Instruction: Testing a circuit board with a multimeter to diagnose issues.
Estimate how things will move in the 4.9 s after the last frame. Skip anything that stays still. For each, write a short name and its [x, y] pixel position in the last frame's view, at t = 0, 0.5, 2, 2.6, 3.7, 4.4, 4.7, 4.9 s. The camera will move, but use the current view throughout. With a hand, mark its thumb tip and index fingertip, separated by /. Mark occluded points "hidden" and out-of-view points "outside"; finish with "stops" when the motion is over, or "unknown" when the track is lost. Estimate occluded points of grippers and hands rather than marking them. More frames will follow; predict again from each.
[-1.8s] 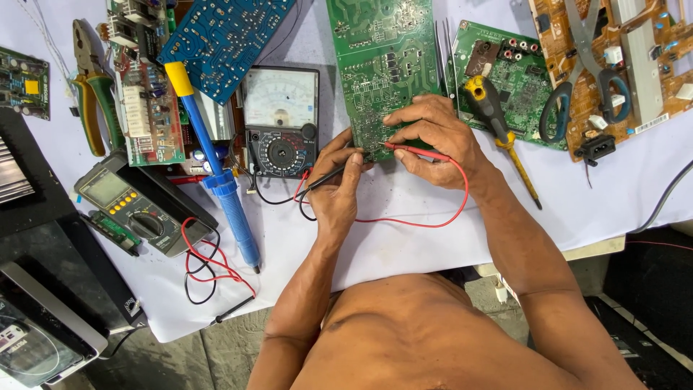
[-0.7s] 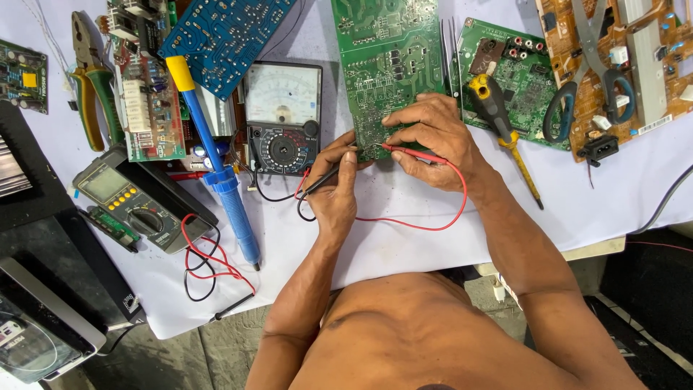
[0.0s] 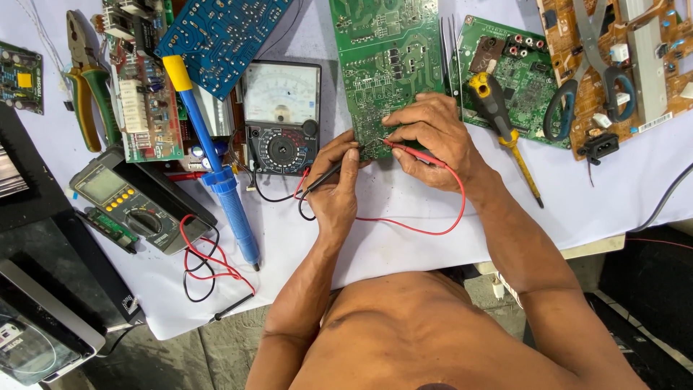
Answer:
red multimeter probe: [415, 153] [415, 151] [404, 145] [401, 147] [396, 143] [390, 145] [393, 148] [396, 149]
left hand: [353, 151]/[356, 148] [360, 149]/[358, 143] [350, 148]/[349, 141] [349, 147]/[348, 138] [347, 144]/[343, 131] [340, 147]/[340, 134] stops
right hand: [390, 150]/[391, 143] [390, 147]/[391, 139] [381, 139]/[381, 129] [375, 138]/[377, 129] [375, 135]/[374, 123] [366, 137]/[369, 127] [371, 143]/[372, 133] [373, 142]/[373, 133]

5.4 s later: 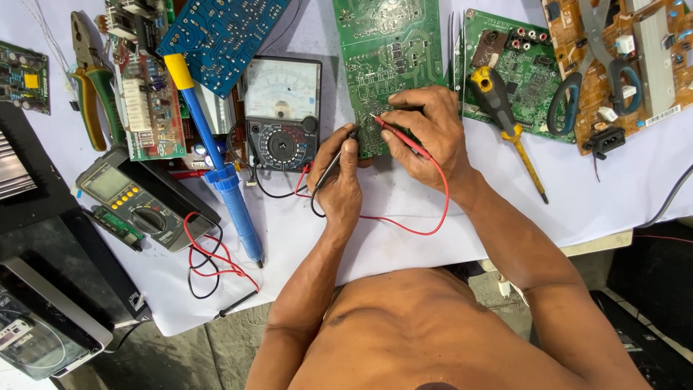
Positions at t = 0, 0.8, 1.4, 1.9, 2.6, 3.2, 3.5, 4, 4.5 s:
black multimeter probe: [334, 164] [336, 160] [339, 159] [343, 159] [345, 154] [344, 152] [344, 153] [344, 153] [340, 161]
left hand: [349, 140]/[349, 129] [354, 138]/[351, 126] [357, 137]/[354, 125] [362, 137]/[360, 125] [364, 133]/[361, 119] [361, 131]/[356, 117] [358, 131]/[355, 120] [358, 131]/[355, 120] [356, 139]/[357, 133]
right hand: [383, 133]/[382, 120] [387, 129]/[386, 120] [386, 130]/[387, 121] [389, 132]/[389, 123] [389, 124]/[391, 113] [391, 118]/[390, 109] [389, 124]/[389, 114] [389, 122]/[390, 114] [394, 129]/[393, 125]

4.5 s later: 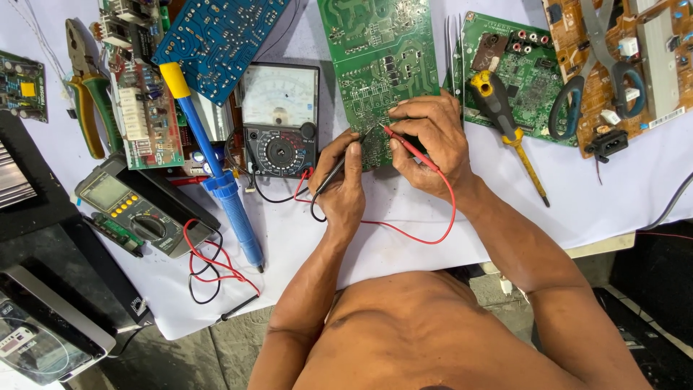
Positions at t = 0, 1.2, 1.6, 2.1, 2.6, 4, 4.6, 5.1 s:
black multimeter probe: [337, 168] [337, 170] [335, 169] [332, 170] [336, 169] [328, 175] [325, 180] [322, 181]
red multimeter probe: [412, 148] [412, 151] [411, 149] [405, 146] [409, 147] [404, 152] [406, 156] [402, 162]
left hand: [353, 146]/[354, 140] [355, 145]/[356, 139] [351, 147]/[352, 139] [346, 147]/[347, 140] [354, 145]/[353, 139] [345, 150]/[346, 142] [343, 151]/[345, 145] [339, 153]/[344, 149]
right hand: [390, 137]/[390, 133] [390, 141]/[389, 135] [388, 141]/[387, 134] [381, 140]/[380, 130] [384, 138]/[383, 129] [379, 145]/[377, 137] [383, 152]/[381, 142] [379, 158]/[376, 149]

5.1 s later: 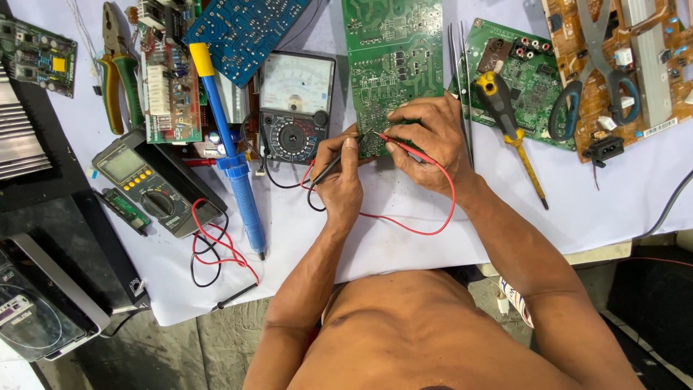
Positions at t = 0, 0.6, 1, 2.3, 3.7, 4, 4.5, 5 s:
red multimeter probe: [408, 148] [407, 141] [404, 139] [398, 139] [390, 141] [389, 137] [393, 144] [396, 150]
left hand: [348, 140]/[353, 138] [355, 137]/[358, 133] [343, 139]/[347, 132] [345, 137]/[347, 131] [338, 142]/[340, 133] [339, 141]/[342, 131] [337, 144]/[341, 137] [333, 146]/[342, 142]
right hand: [387, 143]/[384, 135] [384, 135]/[384, 126] [383, 134]/[380, 124] [376, 131]/[376, 119] [369, 132]/[368, 120] [370, 129]/[369, 116] [372, 141]/[371, 131] [373, 146]/[371, 138]

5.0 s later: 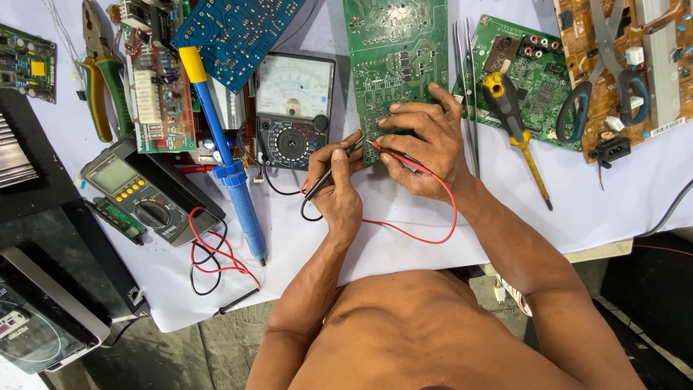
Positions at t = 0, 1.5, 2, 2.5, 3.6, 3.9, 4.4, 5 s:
black multimeter probe: [326, 175] [328, 171] [330, 169] [328, 174] [328, 171] [333, 169] [334, 171] [349, 165]
red multimeter probe: [402, 158] [401, 157] [400, 156] [402, 156] [399, 151] [402, 150] [416, 148] [412, 141]
large green circuit board: [400, 68] [402, 59] stops
left hand: [335, 153]/[345, 148] [343, 148]/[347, 141] [346, 146]/[347, 140] [341, 150]/[347, 148] [344, 148]/[348, 144] [348, 147]/[351, 142] [348, 149]/[353, 141] [372, 141]/[363, 130]
right hand: [379, 154]/[376, 145] [379, 151]/[376, 142] [379, 151]/[378, 144] [380, 150]/[379, 144] [377, 145]/[376, 134] [379, 144]/[378, 132] [392, 140]/[394, 130] [391, 137]/[390, 124]

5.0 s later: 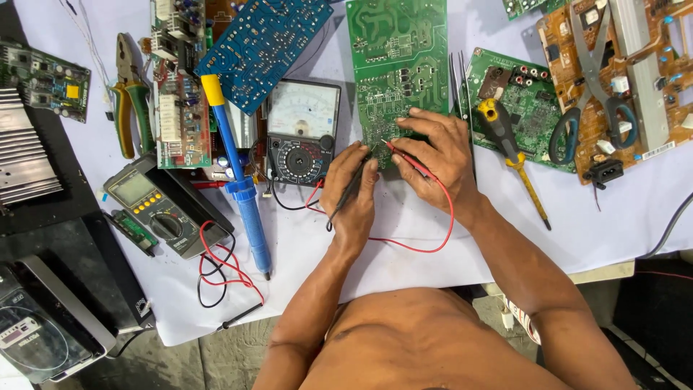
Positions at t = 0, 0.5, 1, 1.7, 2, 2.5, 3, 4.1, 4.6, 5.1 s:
black multimeter probe: [352, 182] [359, 166] [365, 172] [356, 178] stops
red multimeter probe: [410, 160] [419, 144] [419, 145] [415, 146] [417, 147] [417, 148] [420, 149] [421, 150] stops
left hand: [374, 160]/[365, 150] [384, 140]/[376, 129] [379, 147]/[371, 140] [369, 155]/[368, 142] [370, 152]/[370, 144] [374, 151]/[374, 143] [370, 149]/[369, 139] [369, 150]/[371, 143] [370, 150]/[371, 143] [377, 153]/[378, 148]
right hand: [391, 156]/[390, 145] [402, 138]/[403, 128] [396, 141]/[393, 128] [395, 141]/[391, 126] [396, 142]/[392, 129] [397, 142]/[393, 129] [398, 144]/[396, 133] [400, 145]/[399, 135] [398, 150]/[397, 140] [399, 150]/[400, 142]

